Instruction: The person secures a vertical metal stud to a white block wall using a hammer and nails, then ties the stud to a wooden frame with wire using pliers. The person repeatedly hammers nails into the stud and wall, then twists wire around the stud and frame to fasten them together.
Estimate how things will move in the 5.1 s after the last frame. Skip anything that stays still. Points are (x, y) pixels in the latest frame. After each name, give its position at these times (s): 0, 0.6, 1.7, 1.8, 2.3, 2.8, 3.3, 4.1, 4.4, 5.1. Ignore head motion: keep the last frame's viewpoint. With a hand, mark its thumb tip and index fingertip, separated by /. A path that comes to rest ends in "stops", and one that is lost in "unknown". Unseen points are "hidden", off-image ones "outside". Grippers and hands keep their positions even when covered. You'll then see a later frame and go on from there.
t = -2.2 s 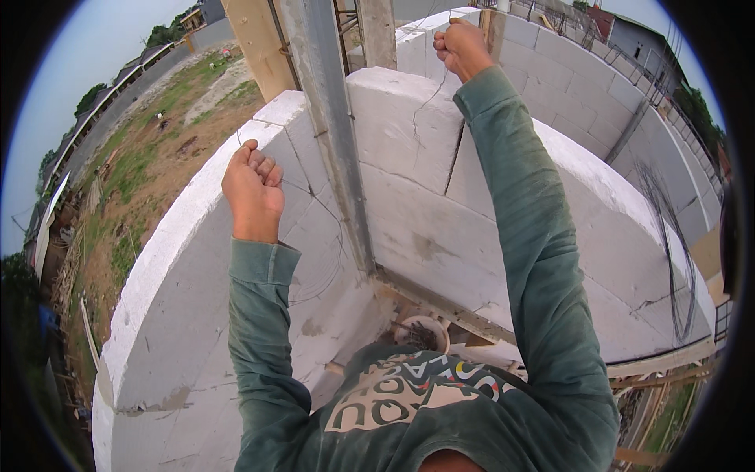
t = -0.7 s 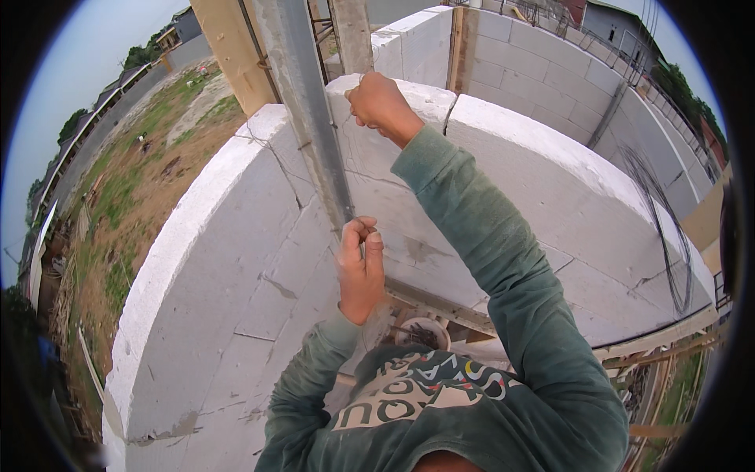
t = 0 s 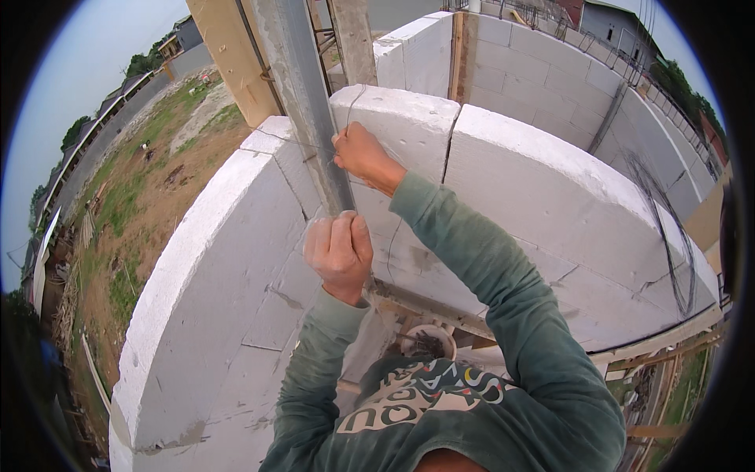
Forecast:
thin tie wire: (336, 203) (340, 163) (347, 170) (346, 163) (364, 165) (360, 170) (339, 165) (323, 161) stops
left hand: (352, 207)/(342, 203) (336, 142)/(342, 146) (326, 145)/(335, 139) (328, 145)/(338, 140) (343, 147)/(351, 142) (338, 151)/(347, 148) (313, 161)/(322, 156) (314, 155)/(323, 163) (302, 152)/(299, 153) (314, 119)/(308, 125)
right hand: (331, 138)/(339, 143) (310, 182)/(321, 176) (362, 111)/(374, 118) (383, 56)/(390, 64) (389, 55)/(385, 56) (384, 70)/(382, 74) (370, 78)/(367, 81) (337, 166)/(338, 171) (363, 157)/(354, 153) (340, 197)/(329, 174)

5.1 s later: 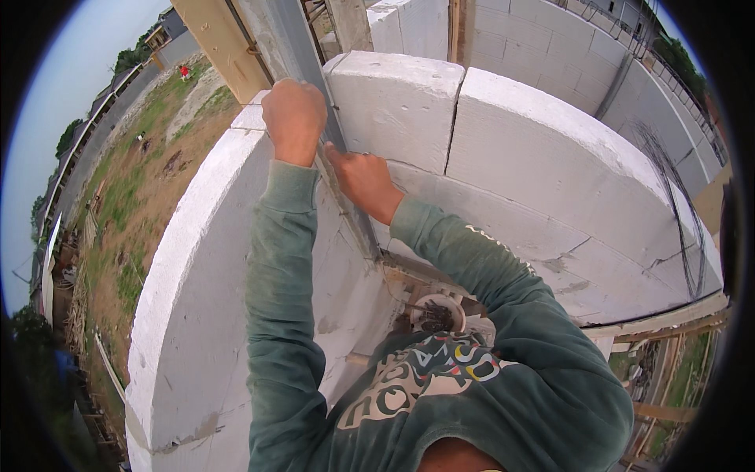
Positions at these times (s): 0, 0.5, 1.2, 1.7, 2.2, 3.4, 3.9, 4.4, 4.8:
thin tie wire: (322, 132) (316, 196) (340, 172) (340, 172) (340, 172) (340, 172) (340, 172) (314, 131) (328, 113)
pincer pliers with black and red handles: hidden hidden (423, 320) (423, 320) (423, 320) hidden hidden (392, 161) (345, 135)
left hand: (307, 90)/(302, 96) (346, 101)/(296, 92) (380, 374)/(376, 369) (381, 362)/(374, 346) (391, 353)/(387, 341) (578, 394)/(584, 381) (572, 342)/(573, 329) (309, 155)/(307, 148) (326, 133)/(328, 131)
right hand: (341, 169)/(328, 145) (320, 198)/(324, 163) (437, 332)/(434, 336) (431, 309)/(428, 313) (432, 323)/(430, 323) (446, 342)/(445, 334) (440, 325)/(439, 306) (447, 217)/(442, 196) (419, 192)/(410, 160)

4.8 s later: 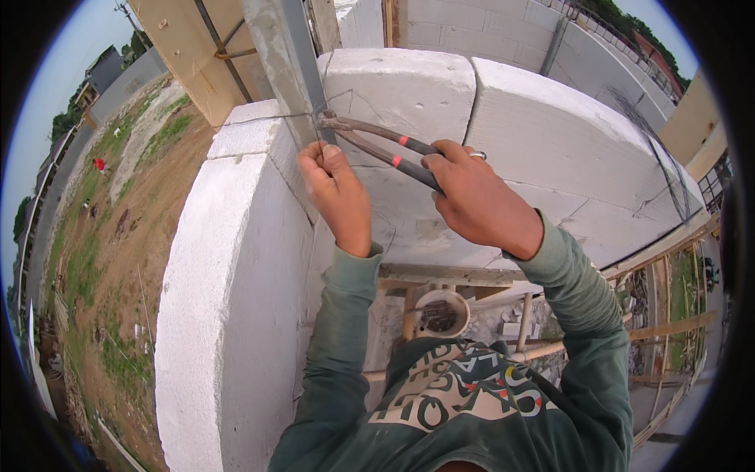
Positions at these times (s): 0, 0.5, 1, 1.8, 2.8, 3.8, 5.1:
pincer pliers with black and red handles: (380, 144) (357, 144) (352, 168) (358, 157) (374, 158) (364, 174) (385, 145)
left hand: (330, 147)/(326, 146) (349, 147)/(335, 145) (348, 147)/(358, 141) (369, 127)/(369, 135) (383, 122)/(402, 124) (390, 167)/(404, 154) (418, 135)/(430, 138)
right hand: (451, 195)/(434, 162) (444, 197)/(435, 178) (400, 204)/(403, 197) (422, 185)/(434, 195) (438, 211)/(445, 162) (422, 229)/(421, 215) (451, 194)/(461, 155)

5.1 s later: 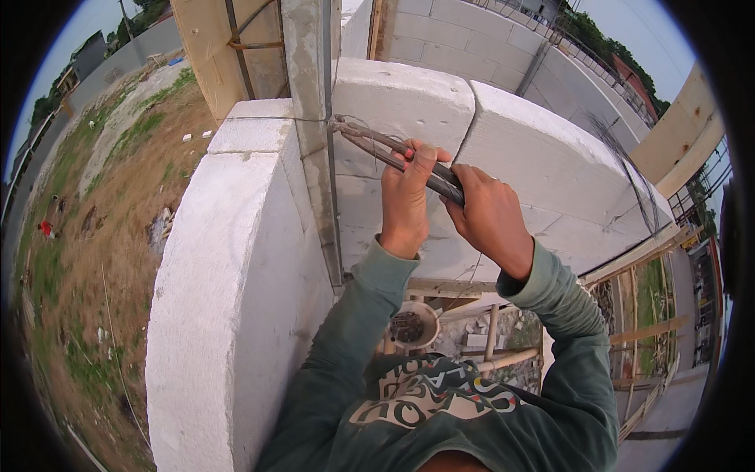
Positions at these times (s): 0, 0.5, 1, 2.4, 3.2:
pincer pliers with black and red handles: (399, 157) (397, 154) (388, 164) (387, 176) (391, 176)
left hand: (424, 150)/(430, 153) (394, 127)/(409, 139) (402, 150)/(407, 142) (397, 150)/(398, 163) (385, 146)/(396, 155)
right hand: (444, 207)/(456, 171) (441, 198)/(449, 168) (421, 215)/(430, 231) (435, 186)/(416, 206) (437, 176)/(417, 209)

